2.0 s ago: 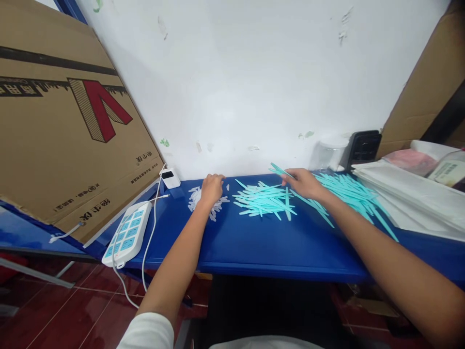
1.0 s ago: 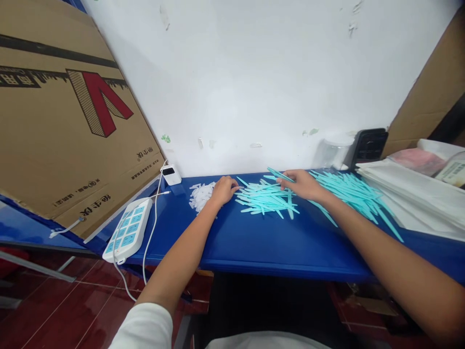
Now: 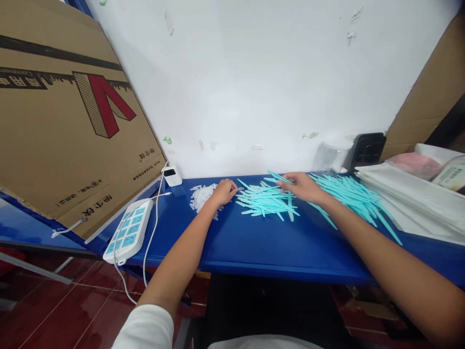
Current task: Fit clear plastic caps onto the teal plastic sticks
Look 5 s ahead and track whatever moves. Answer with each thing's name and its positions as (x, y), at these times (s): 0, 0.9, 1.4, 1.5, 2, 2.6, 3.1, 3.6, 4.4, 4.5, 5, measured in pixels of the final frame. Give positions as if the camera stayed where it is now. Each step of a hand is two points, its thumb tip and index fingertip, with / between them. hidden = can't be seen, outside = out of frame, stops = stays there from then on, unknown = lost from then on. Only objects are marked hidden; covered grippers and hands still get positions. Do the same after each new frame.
bunch of teal plastic sticks: (280, 179) (281, 180) (278, 180) (277, 180) (276, 188) (291, 171) (285, 174) (273, 178) stops
clear plastic cap: hidden hidden (251, 182) (252, 183) (256, 192) hidden hidden hidden hidden hidden hidden
clear plastic cap: hidden hidden hidden hidden hidden hidden hidden (244, 182) (250, 184) (252, 185) (256, 187)
left hand: (238, 189)/(236, 190) (237, 187)/(236, 190) (251, 183)/(252, 184) (254, 184)/(254, 186) (260, 194)/(257, 197) (246, 185)/(245, 187) (231, 201)/(225, 198) (243, 183)/(242, 183) (252, 186)/(250, 185) stops
right hand: (276, 182)/(284, 190) (277, 183)/(283, 190) (275, 186)/(279, 189) (275, 187)/(277, 189) (273, 196)/(275, 197) (284, 175)/(291, 182) (286, 176)/(286, 181) (277, 181)/(278, 188) (275, 184)/(280, 188) (274, 186)/(279, 189) (274, 180)/(278, 186)

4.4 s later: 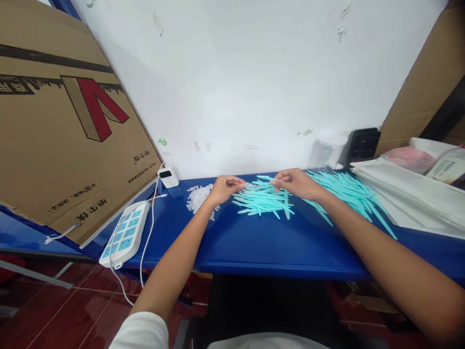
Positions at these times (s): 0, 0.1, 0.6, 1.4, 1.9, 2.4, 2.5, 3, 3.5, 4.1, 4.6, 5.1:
clear plastic cap: hidden hidden hidden hidden (242, 181) (246, 183) (247, 182) (256, 185) hidden hidden hidden hidden
left hand: (247, 186)/(246, 185) (248, 187)/(247, 185) (249, 187)/(248, 187) (226, 192)/(222, 195) (243, 181)/(242, 180) (248, 184)/(245, 182) (249, 184)/(246, 182) (255, 189)/(249, 184) (251, 182)/(247, 182) (220, 184)/(208, 184) (220, 188)/(208, 189) (221, 194)/(211, 193)
right hand: (270, 184)/(275, 188) (269, 185)/(275, 189) (269, 180)/(273, 185) (273, 178)/(276, 185) (270, 180)/(274, 190) (270, 184)/(271, 183) (270, 185)/(272, 184) (269, 189)/(274, 191) (277, 175)/(282, 181) (307, 194)/(331, 173) (320, 199)/(326, 187) (316, 176)/(322, 179)

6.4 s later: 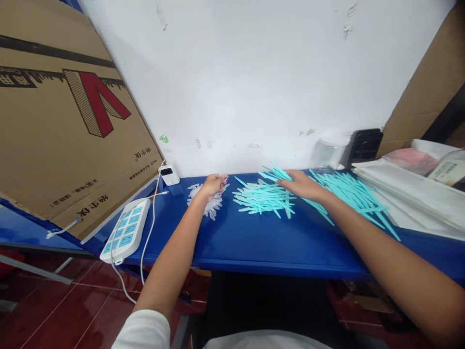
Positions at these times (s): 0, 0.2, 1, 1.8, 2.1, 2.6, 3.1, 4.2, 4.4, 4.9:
handful of clear plastic caps: (223, 181) (226, 183) (241, 189) (244, 184) (243, 182) (247, 183) stops
left hand: (226, 177)/(229, 179) (232, 174)/(237, 181) (248, 186)/(249, 194) (250, 183)/(251, 189) (247, 181)/(249, 181) (252, 181)/(252, 181) (250, 179)/(252, 183) (251, 179)/(249, 183) (250, 178)/(248, 183) (255, 182)/(254, 187)

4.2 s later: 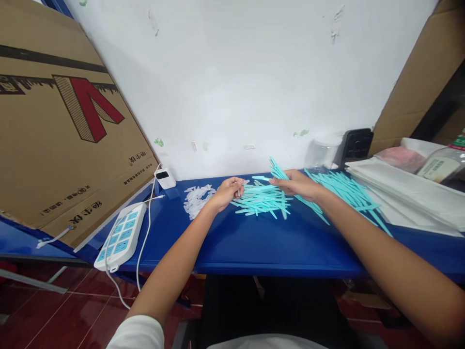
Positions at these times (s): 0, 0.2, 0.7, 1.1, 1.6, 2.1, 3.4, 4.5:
left hand: (246, 180)/(245, 185) (246, 180)/(244, 184) (251, 184)/(250, 188) (250, 184)/(251, 186) (243, 179)/(243, 176) (241, 177)/(237, 176) (246, 181)/(247, 181) (246, 182)/(246, 180)
right hand: (269, 181)/(286, 184) (269, 186)/(284, 187) (267, 190)/(280, 191) (265, 190)/(276, 193) (269, 182)/(281, 185) (272, 178)/(280, 182) stops

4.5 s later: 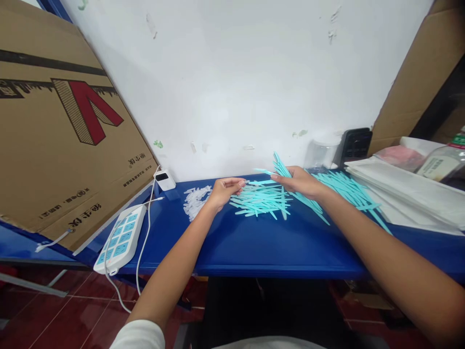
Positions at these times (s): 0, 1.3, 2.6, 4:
bunch of teal plastic sticks: (281, 170) (275, 173) (271, 178) (277, 172)
left hand: (246, 183)/(245, 181) (249, 183)/(248, 180) (252, 182)/(254, 184) (222, 183)/(218, 185)
right hand: (272, 176)/(281, 181) (267, 180)/(274, 185) (262, 187)/(269, 191) (269, 178)/(276, 183)

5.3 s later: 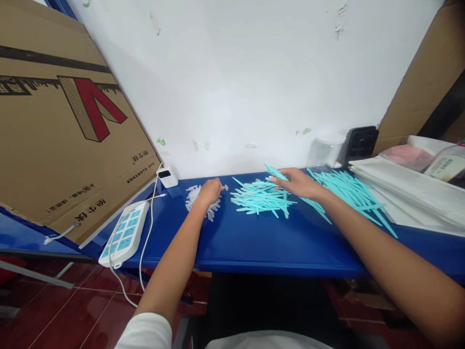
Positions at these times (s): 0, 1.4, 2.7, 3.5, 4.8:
bunch of teal plastic sticks: (275, 173) (275, 173) (273, 177) (271, 179) (268, 187)
handful of clear plastic caps: (222, 188) (240, 184) (250, 186) (242, 176) (243, 176)
left hand: (222, 187)/(222, 188) (245, 179)/(243, 183) (256, 187)/(254, 187) (244, 174)/(241, 174) (247, 174)/(247, 176)
right hand: (270, 178)/(275, 185) (269, 178)/(273, 185) (266, 184)/(269, 188) (267, 187)/(274, 193) (264, 197)/(271, 200)

